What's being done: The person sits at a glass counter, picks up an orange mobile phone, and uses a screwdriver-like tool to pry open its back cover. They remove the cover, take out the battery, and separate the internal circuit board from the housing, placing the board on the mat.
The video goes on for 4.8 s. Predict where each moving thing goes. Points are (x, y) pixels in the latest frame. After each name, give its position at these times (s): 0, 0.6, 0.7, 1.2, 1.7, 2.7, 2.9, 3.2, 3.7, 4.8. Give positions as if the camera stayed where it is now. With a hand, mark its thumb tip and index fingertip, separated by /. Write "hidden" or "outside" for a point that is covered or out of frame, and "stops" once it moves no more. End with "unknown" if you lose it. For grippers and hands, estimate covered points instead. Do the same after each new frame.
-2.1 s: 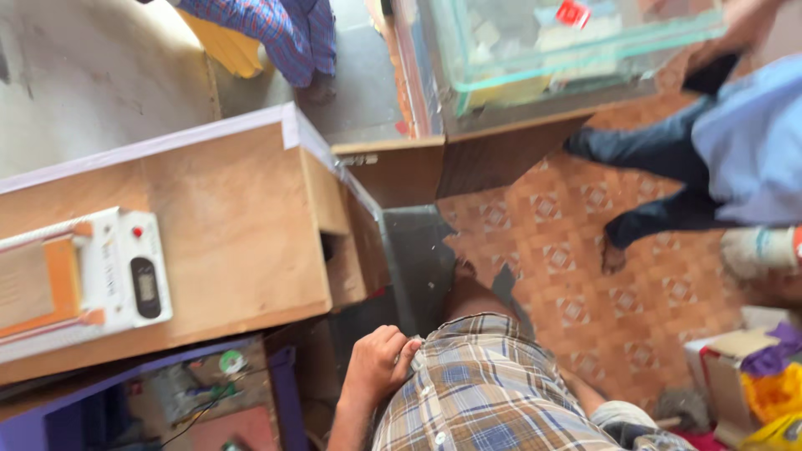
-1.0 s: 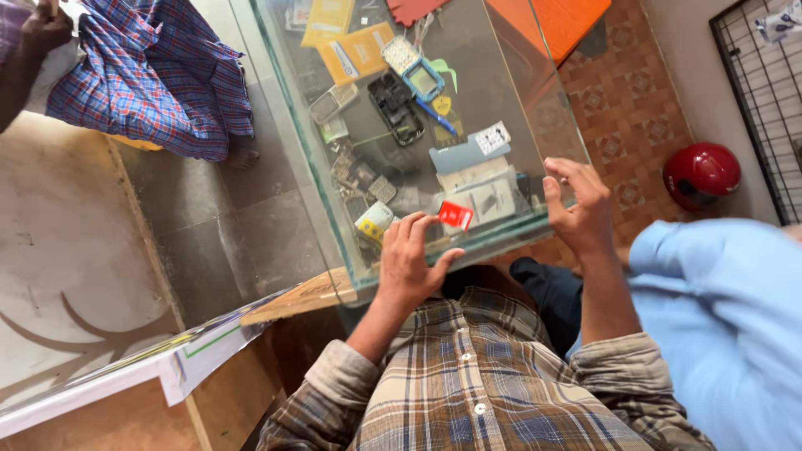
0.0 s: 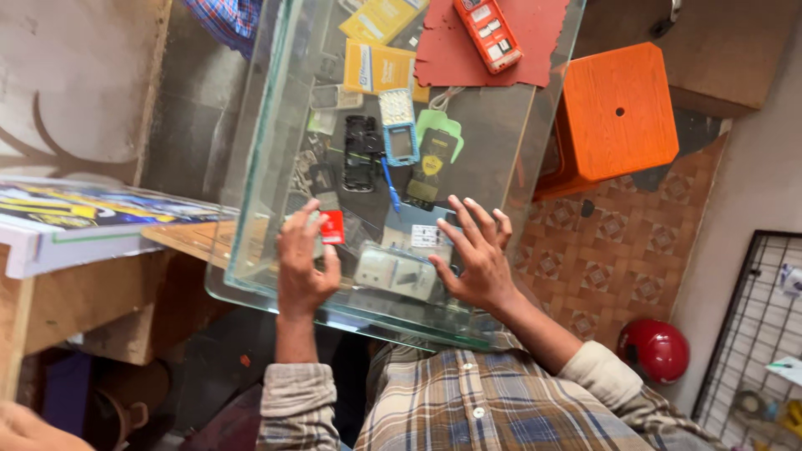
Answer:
orange mobile phone: (487, 31) (487, 31) (487, 31) (487, 31) (487, 31) (481, 32) (479, 38) (481, 37) (481, 40) (471, 49)
left hand: (328, 251)/(322, 220) (366, 285)/(322, 272) (386, 281)/(343, 273) (464, 177)/(414, 159) (488, 98)/(443, 102) (492, 73)/(474, 59) (489, 79)/(470, 67) (491, 78)/(470, 66) (494, 76)/(472, 68) (492, 86)/(440, 96)
right hand: (432, 257)/(441, 223) (530, 208)/(516, 178) (545, 176)/(532, 151) (543, 87)/(538, 47) outside outside outside unknown

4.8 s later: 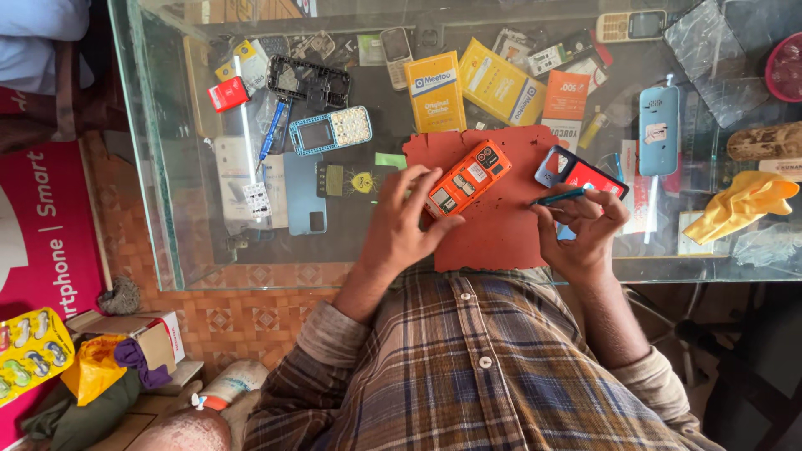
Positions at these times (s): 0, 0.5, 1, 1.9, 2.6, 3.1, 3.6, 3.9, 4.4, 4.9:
orange mobile phone: (466, 182) (480, 187) (480, 187) (494, 182) (483, 179) (480, 185) (480, 185) (480, 187) (482, 205) (479, 203)
blue precision screwdriver: hidden (282, 138) (322, 186) (566, 225) (587, 188) (617, 183) (611, 186) (590, 192) (630, 196) (617, 196)
dark blue phone cover holding a red battery: (581, 178) (581, 178) (581, 178) (581, 178) (581, 178) (605, 171) stops
light blue phone back cover: (658, 130) (658, 130) (658, 130) (658, 130) (658, 130) (658, 130) (667, 137) (678, 127) stops
left hand: (446, 215)/(420, 165) (282, 163)/(272, 139) (332, 182)/(327, 171) (477, 221)/(460, 169) (478, 220)/(448, 187) (481, 245)/(454, 184) (479, 248)/(447, 171) (468, 253)/(485, 185) (498, 232)/(470, 187) (484, 226)/(482, 182)
right hand: (541, 212)/(587, 197) outside outside (544, 223)/(566, 224) (567, 198)/(621, 179) (599, 188)/(661, 175) (593, 192)/(655, 178) (573, 198)/(630, 186) (605, 199)/(668, 204) (595, 199)/(652, 200)

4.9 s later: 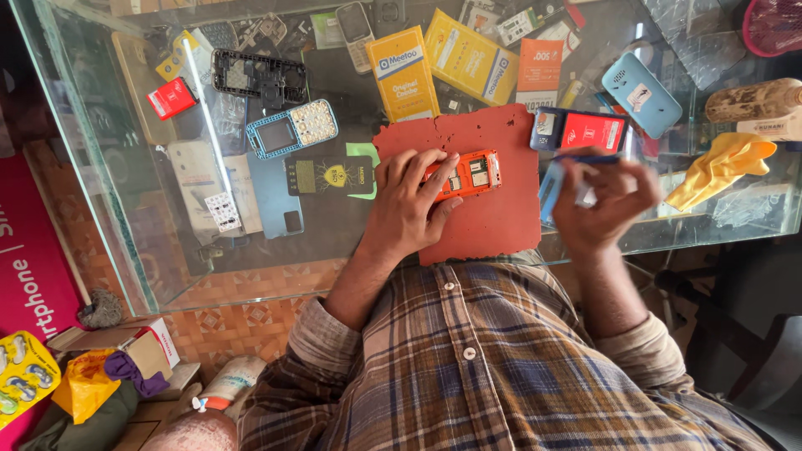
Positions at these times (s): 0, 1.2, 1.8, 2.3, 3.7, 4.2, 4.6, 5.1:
orange mobile phone: (454, 178) (451, 174) (455, 175) (454, 175) (450, 166) (444, 162) stops
blue precision screwdriver: (589, 159) (592, 123) (585, 132) (540, 180) (522, 170) (515, 157) (510, 161) (515, 152)
dark blue phone cover holding a red battery: (580, 132) (576, 131) (573, 115) stops
left hand: (461, 201)/(454, 156) (458, 198)/(450, 151) (461, 202)/(456, 156) (461, 201)/(454, 155) (457, 192)/(453, 145) (451, 188)/(444, 144) (450, 184)/(441, 140) (448, 182)/(441, 138)
right hand: (568, 163)/(622, 159) (577, 129)/(626, 127) (566, 139)/(617, 133) (528, 183)/(570, 184) (498, 180)/(538, 168) (506, 161)/(537, 138) (508, 168)/(518, 161) (498, 160)/(540, 129)

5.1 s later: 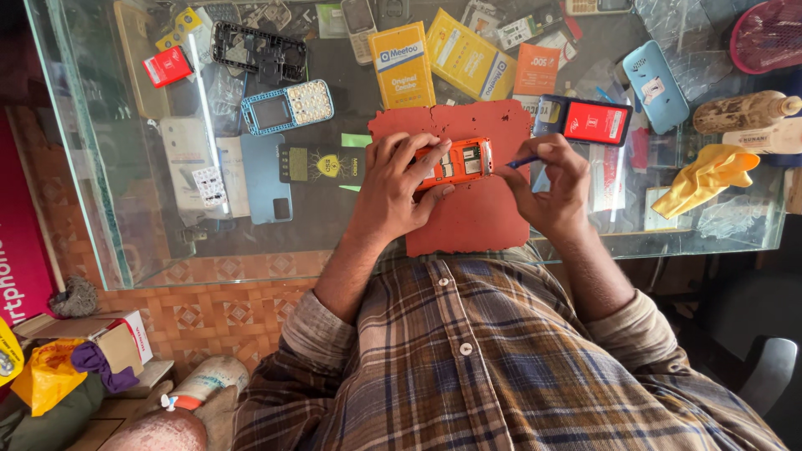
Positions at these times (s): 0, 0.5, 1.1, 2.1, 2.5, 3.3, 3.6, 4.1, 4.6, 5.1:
orange mobile phone: (445, 164) (444, 167) (446, 173) (444, 177) (444, 175) (448, 176) stops
blue precision screwdriver: (520, 163) (515, 174) (525, 170) (673, 223) (659, 210) (574, 154) (585, 156) (606, 146) (530, 152) (519, 153)
dark blue phone cover holding a red battery: (581, 120) (581, 120) (581, 120) (581, 120) (581, 120) (589, 126) (601, 124) stops
left hand: (449, 189)/(446, 143) (450, 191)/(447, 145) (452, 199)/(447, 151) (445, 202)/(439, 156) (445, 203)/(440, 156) (449, 203)/(443, 155) (450, 203)/(444, 155) (451, 203)/(444, 155) (448, 209)/(441, 151) (453, 213)/(399, 123)
right hand: (501, 171)/(547, 141) (507, 190)/(532, 172) (543, 192)/(541, 139) (652, 230)/(665, 223) (653, 216)/(662, 218) (567, 153)/(574, 142) (578, 159)/(584, 144) (594, 154)/(617, 140) (523, 163)/(562, 151) (497, 152)/(534, 139)

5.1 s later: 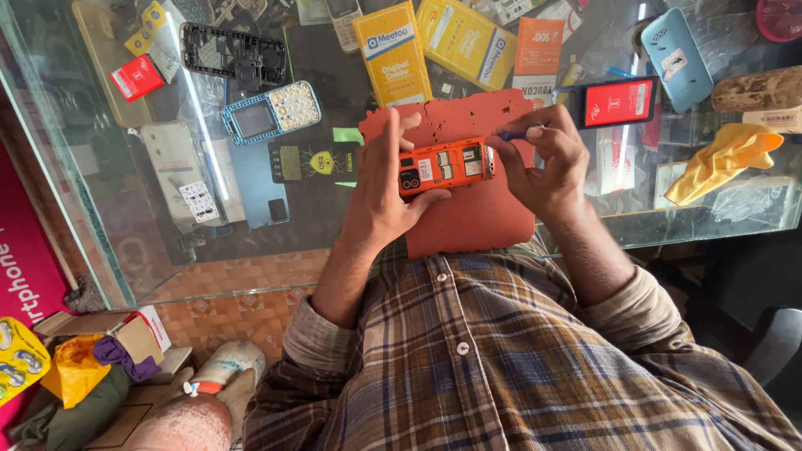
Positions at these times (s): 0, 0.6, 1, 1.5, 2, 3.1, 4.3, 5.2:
blue precision screwdriver: (518, 134) (504, 137) (518, 127) (516, 132) (521, 124) (547, 121) (507, 121) (522, 145)
left hand: (452, 197)/(391, 111) (448, 201)/(358, 109) (445, 198)/(365, 109) (447, 197)/(370, 108) (444, 196)/(374, 108) (445, 196)/(378, 108) (448, 190)/(391, 99) (438, 199)/(417, 125)
right hand: (495, 132)/(533, 120) (504, 145)/(523, 133) (494, 140)/(539, 114) (508, 143)/(540, 126) (507, 134)/(548, 101) (524, 131)/(572, 100) (500, 132)/(510, 118) (512, 152)/(513, 137)

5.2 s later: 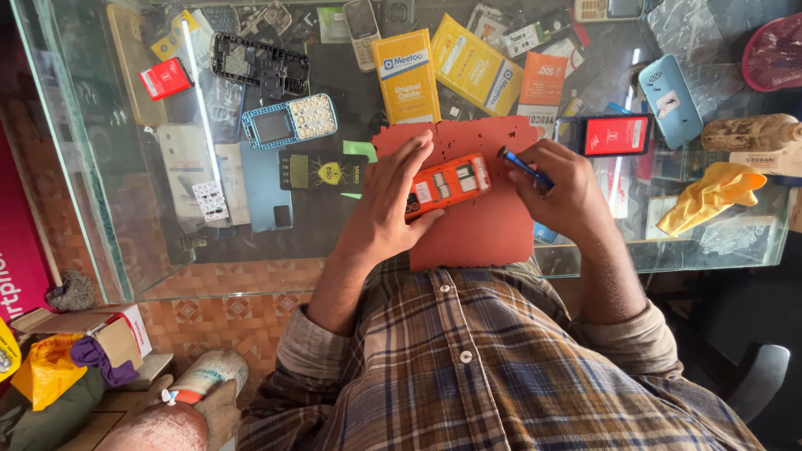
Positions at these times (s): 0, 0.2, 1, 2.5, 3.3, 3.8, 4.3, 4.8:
blue precision screwdriver: (525, 169) (507, 175) (619, 152) (597, 163) (559, 162) (523, 159) (504, 158) (503, 150)
left hand: (442, 216)/(428, 143) (436, 219)/(413, 146) (422, 232)/(462, 205) (468, 222)/(456, 180) (466, 216)/(457, 179) (465, 216)/(461, 177) (467, 212)/(459, 175) (470, 208)/(461, 169)
right hand: (515, 175)/(517, 162) (502, 184)/(502, 169) (609, 156)/(613, 155) (577, 178)/(583, 138) (543, 166)/(562, 153) (505, 162)/(543, 153) (486, 160)/(508, 160) (490, 162)/(524, 140)

